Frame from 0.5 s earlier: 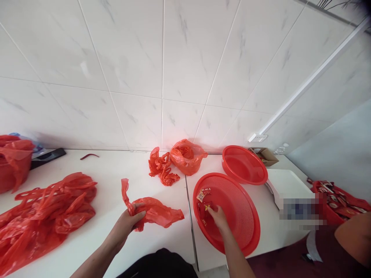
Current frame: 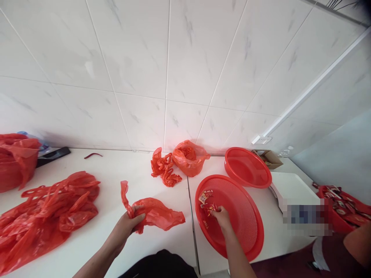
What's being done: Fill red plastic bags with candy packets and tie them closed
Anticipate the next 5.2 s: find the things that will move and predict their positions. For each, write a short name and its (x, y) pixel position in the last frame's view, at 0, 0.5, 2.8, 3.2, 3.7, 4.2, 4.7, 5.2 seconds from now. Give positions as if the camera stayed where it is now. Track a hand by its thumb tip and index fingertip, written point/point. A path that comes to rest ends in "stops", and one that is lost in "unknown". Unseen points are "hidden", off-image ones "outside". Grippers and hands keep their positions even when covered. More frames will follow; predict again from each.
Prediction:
red plastic bag: (157, 214) (159, 213) (170, 220) stops
red packet with yellow stars: (212, 209) (213, 193) (166, 215) stops
small orange candy packet: (205, 224) (205, 224) hidden (208, 216) (203, 203) (197, 202) (196, 200) (205, 213)
right hand: (212, 208)/(216, 209) (215, 192)/(215, 193) unknown

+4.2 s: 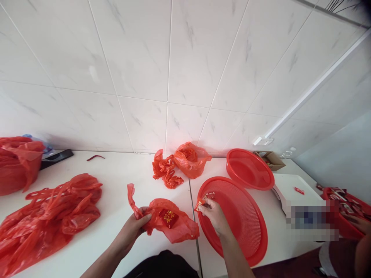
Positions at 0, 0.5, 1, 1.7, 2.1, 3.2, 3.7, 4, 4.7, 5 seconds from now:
dark red packet with white label: hidden hidden hidden hidden hidden (185, 216) (164, 214) stops
small orange candy packet: (199, 205) (199, 203) (207, 216) hidden hidden hidden hidden hidden hidden hidden
red and white patterned candy packet: (210, 195) (210, 195) (210, 195) (210, 195) (210, 195) (210, 195) (210, 195) (210, 195) (207, 202) (205, 206)
right hand: (199, 206)/(198, 205) (199, 204)/(199, 201) (204, 209)/(196, 197) (204, 201)/(204, 197) unknown

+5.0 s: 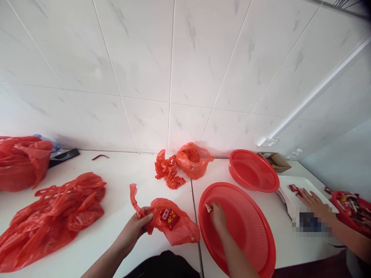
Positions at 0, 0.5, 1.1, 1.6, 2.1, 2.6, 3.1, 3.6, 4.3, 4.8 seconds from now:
red plastic bag: (175, 223) (175, 223) (160, 223) (157, 225) (163, 227) (162, 227) (161, 227) (159, 223) (161, 220) (164, 205)
yellow and white candy packet: (208, 203) (205, 198) (150, 217) (138, 217) (141, 216) (138, 216) (147, 218) (155, 227) hidden hidden
red and white patterned candy packet: (206, 208) (204, 214) (174, 230) (168, 221) (172, 214) (167, 211) (169, 208) (167, 223) (156, 217) hidden
left hand: (154, 213)/(156, 212) (156, 212)/(157, 212) (164, 214)/(168, 214) (157, 212)/(160, 212) (157, 212)/(159, 213) (157, 212)/(159, 213) (156, 212)/(156, 211) (153, 211)/(153, 204) (142, 209)/(143, 200) (139, 199)/(143, 188)

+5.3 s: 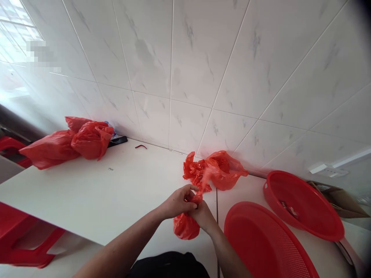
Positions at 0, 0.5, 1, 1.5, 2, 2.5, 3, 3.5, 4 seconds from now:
red plastic bag: (187, 224) (190, 220) (188, 223) (188, 222) (187, 216) (187, 215) (158, 204) (117, 178) (117, 178)
left hand: (193, 206)/(198, 193) (188, 205)/(189, 202) (191, 205)/(188, 207) (189, 209)/(187, 209) (178, 210)/(175, 212) (177, 218)/(181, 202) (156, 198)/(163, 194) (131, 192)/(127, 183) (159, 216)/(161, 204)
right hand: (187, 211)/(185, 206) (193, 201)/(192, 211) (198, 204)/(190, 211) (197, 208)/(191, 202) (203, 203)/(202, 200) (206, 211)/(202, 207) (208, 213)/(206, 211) (205, 197)/(204, 183) (196, 208)/(195, 199)

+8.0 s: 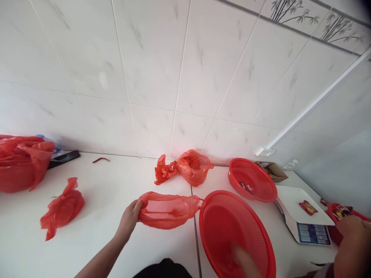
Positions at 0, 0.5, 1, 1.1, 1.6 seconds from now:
small orange candy packet: hidden (214, 230) (201, 210) (201, 210) hidden

